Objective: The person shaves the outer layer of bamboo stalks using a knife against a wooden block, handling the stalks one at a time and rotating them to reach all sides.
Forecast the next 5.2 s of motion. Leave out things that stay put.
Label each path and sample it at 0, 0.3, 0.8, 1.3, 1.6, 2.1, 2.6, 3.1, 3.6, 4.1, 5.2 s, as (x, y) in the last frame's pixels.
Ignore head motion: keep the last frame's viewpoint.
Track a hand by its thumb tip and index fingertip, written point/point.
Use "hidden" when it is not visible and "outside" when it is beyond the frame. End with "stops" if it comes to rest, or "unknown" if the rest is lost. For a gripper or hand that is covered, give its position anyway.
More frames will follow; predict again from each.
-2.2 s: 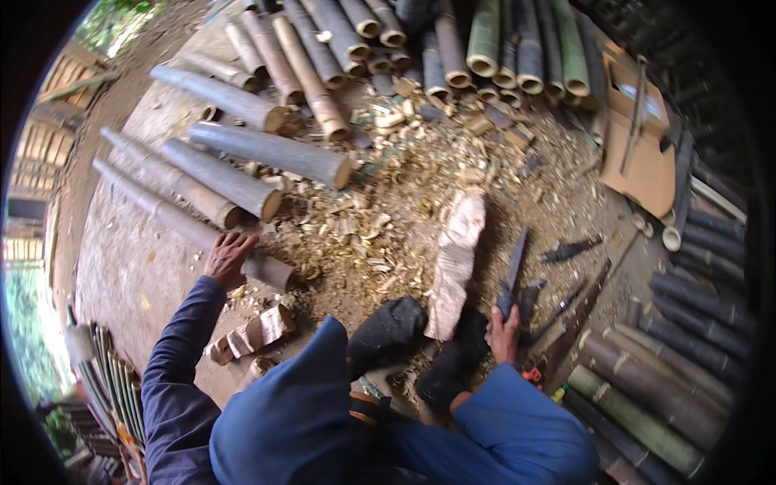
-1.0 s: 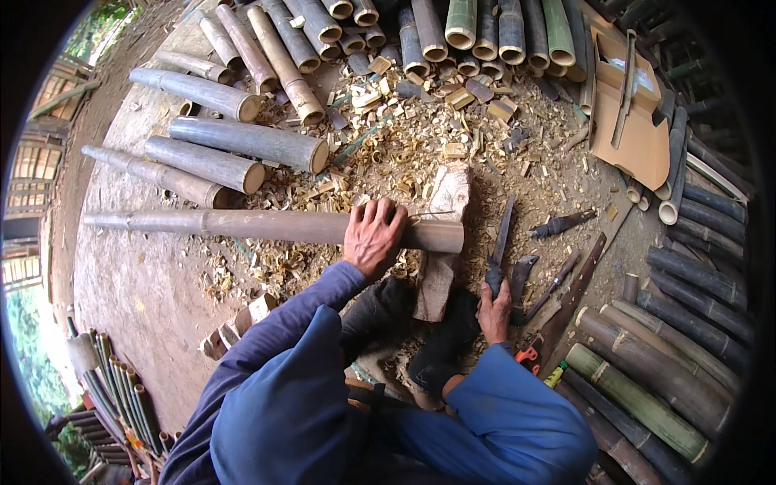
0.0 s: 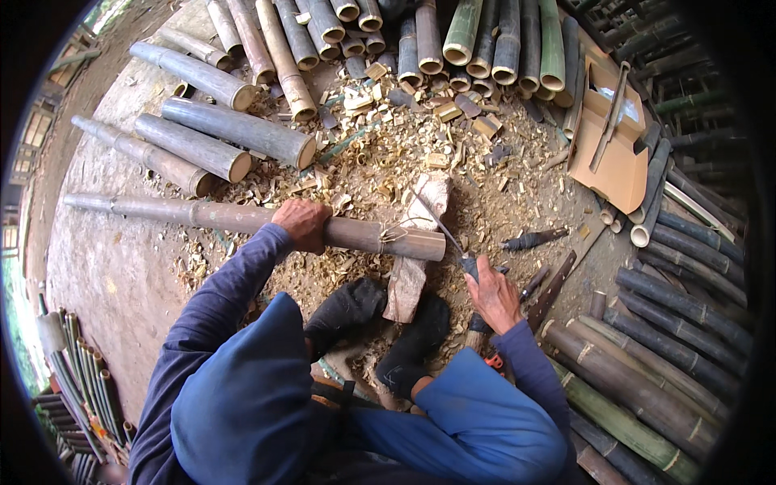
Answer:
large knife with black wrapped handle: (449, 235) (449, 233) (442, 234) (433, 222) (448, 233) (434, 223) (471, 216) (451, 242) (440, 231) (446, 220) (451, 235)
left hand: (316, 246)/(318, 227) (320, 237)/(318, 223) (320, 233)/(319, 219) (318, 236)/(316, 221) (322, 235)/(321, 221) (295, 246)/(303, 219) (306, 237)/(304, 220) (312, 232)/(312, 214) (307, 236)/(308, 218) (306, 241)/(308, 212) (316, 235)/(314, 217)
right hand: (468, 278)/(480, 271) (461, 273)/(475, 259) (467, 270)/(479, 263) (453, 267)/(468, 256) (470, 268)/(485, 255) (454, 272)/(468, 259) (477, 266)/(491, 256) (468, 276)/(482, 270) (464, 277)/(481, 266) (466, 269)/(483, 258) (473, 275)/(488, 268)

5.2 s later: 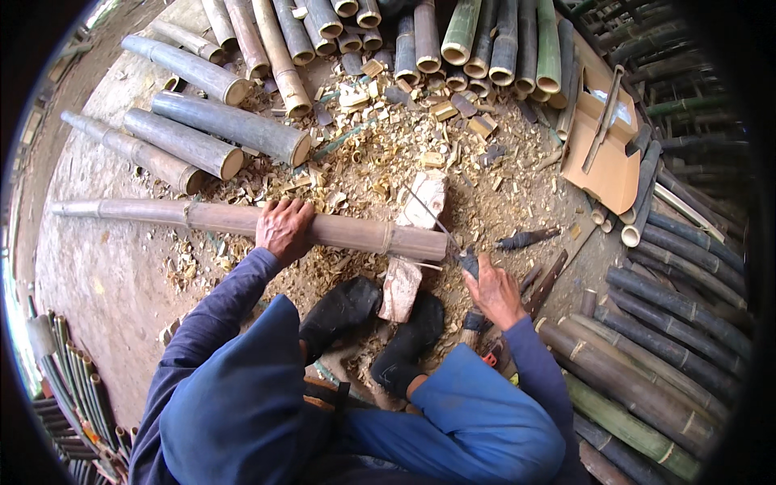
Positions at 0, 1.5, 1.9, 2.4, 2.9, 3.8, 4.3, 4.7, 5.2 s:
large knife with black wrapped handle: (446, 234) (459, 242) (460, 243) (447, 235) (445, 233) (440, 215) (458, 232) (461, 233) (454, 233)
left hand: (309, 234)/(307, 215) (301, 237)/(297, 221) (303, 237)/(298, 221) (308, 228)/(309, 212) (304, 250)/(303, 227) (301, 247)/(299, 227) (308, 245)/(307, 225) (310, 239)/(308, 218) (309, 230)/(311, 211)

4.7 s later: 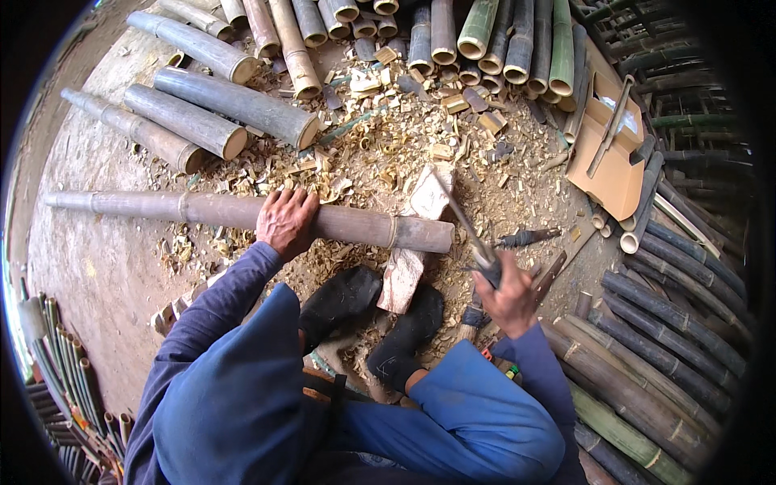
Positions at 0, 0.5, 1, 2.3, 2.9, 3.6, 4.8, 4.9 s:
long brown bamboo stalk: (238, 211) (243, 212) (236, 216) (318, 223) (316, 222) (316, 224) (330, 222) (367, 215)
large knife with black wrapped handle: (468, 228) (459, 228) (455, 228) (508, 251) (468, 241) (522, 267) (524, 248) (545, 261)
left hand: (312, 226)/(311, 204) (313, 216)/(316, 196) (304, 242)/(308, 211) (227, 228)/(228, 203) (228, 225)/(227, 206) (229, 224)/(226, 205) (235, 221)/(231, 203) (261, 214)/(254, 194)
right hand: (469, 267)/(486, 260) (482, 274)/(497, 267) (475, 272)/(491, 267) (507, 278)/(487, 283) (480, 277)/(466, 281) (498, 276)/(480, 283) (506, 273)/(487, 273) (528, 273)/(509, 273)

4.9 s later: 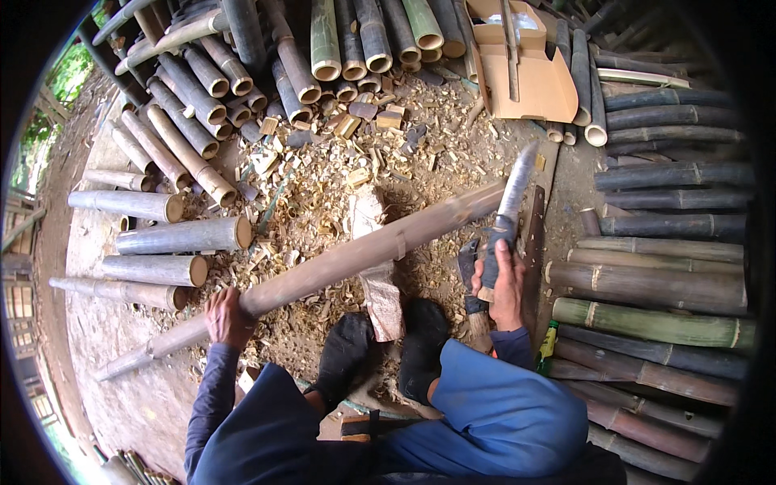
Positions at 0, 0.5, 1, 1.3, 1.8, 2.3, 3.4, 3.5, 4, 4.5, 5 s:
long brown bamboo stalk: (333, 266) (362, 265) (365, 254) (356, 272) (351, 277) (349, 275) (345, 276) (344, 274) (348, 275) (345, 276) (364, 261)
large knife with black wrapped handle: (507, 216) (495, 224) (444, 234) (481, 228) (425, 248) (478, 235) (412, 252) (440, 242) (407, 256) (419, 243) (465, 231)
left hand: (249, 312)/(234, 300) (271, 326)/(263, 301) (327, 285)/(314, 267) (303, 322)/(288, 274) (259, 332)/(244, 317) (258, 334)/(244, 316) (254, 333)/(241, 315) (255, 334)/(239, 317) (255, 333)/(241, 316) (256, 333)/(238, 317) (255, 332)/(241, 300)
right hand: (494, 238)/(480, 248) (491, 254)/(480, 265) (459, 266)/(451, 273) (483, 250)/(474, 260) (444, 275)/(440, 282) (465, 260)/(455, 272) (428, 279)/(426, 292) (451, 264)/(442, 280) (423, 282)/(420, 297) (430, 264)/(424, 282) (473, 267)/(457, 276)

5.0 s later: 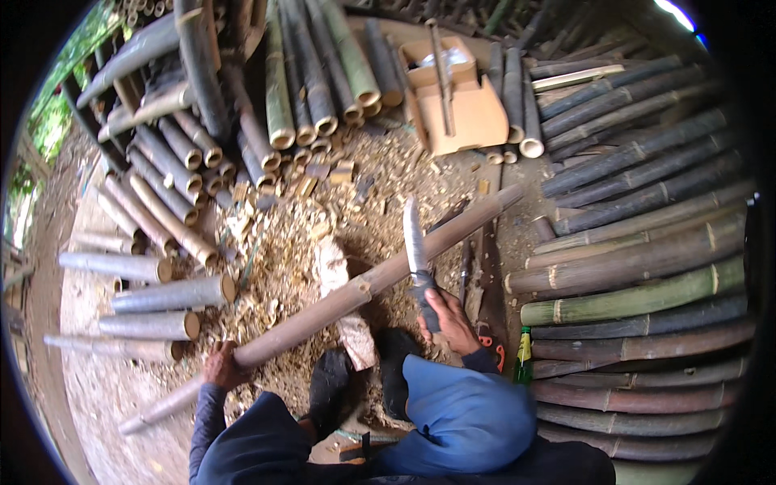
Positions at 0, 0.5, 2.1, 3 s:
long brown bamboo stalk: (339, 303) (378, 258) hidden (147, 53)
large knife with black wrapped handle: (418, 261) (477, 340) (471, 271) (420, 271)
left hand: (250, 378)/(234, 349) (311, 332)/(295, 309) unknown
right hand: (429, 290)/(419, 302) (469, 373)/(467, 372) (457, 315)/(456, 311) (421, 319)/(421, 312)

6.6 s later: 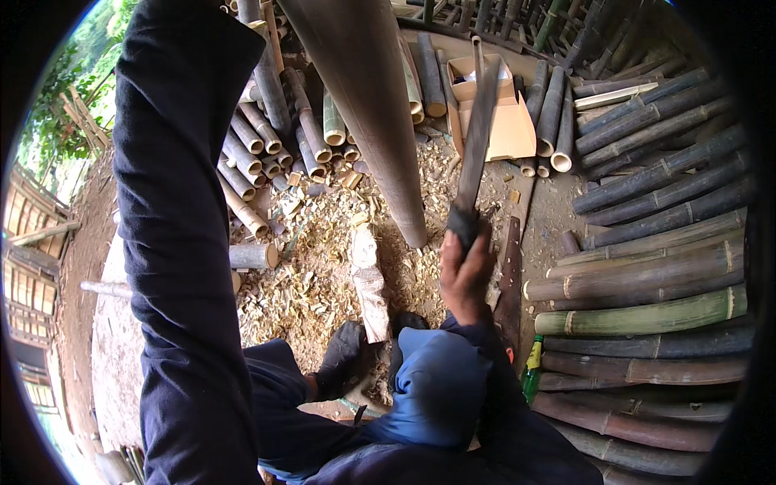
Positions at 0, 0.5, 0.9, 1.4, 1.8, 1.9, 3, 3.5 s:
long brown bamboo stalk: hidden hidden hidden (355, 34) (324, 19) (295, 6) (276, 16) (170, 100)
large knife with black wrapped handle: (473, 170) (441, 217) (476, 188) (450, 214) (452, 207) (440, 190) (464, 228) (470, 250)
right hand: (449, 230)/(459, 221) (446, 236)/(458, 228) (447, 240)/(460, 235) (444, 244)/(457, 241) (450, 243)/(462, 243) (445, 239)/(459, 238) (458, 282)/(465, 278) (456, 295)/(468, 284)

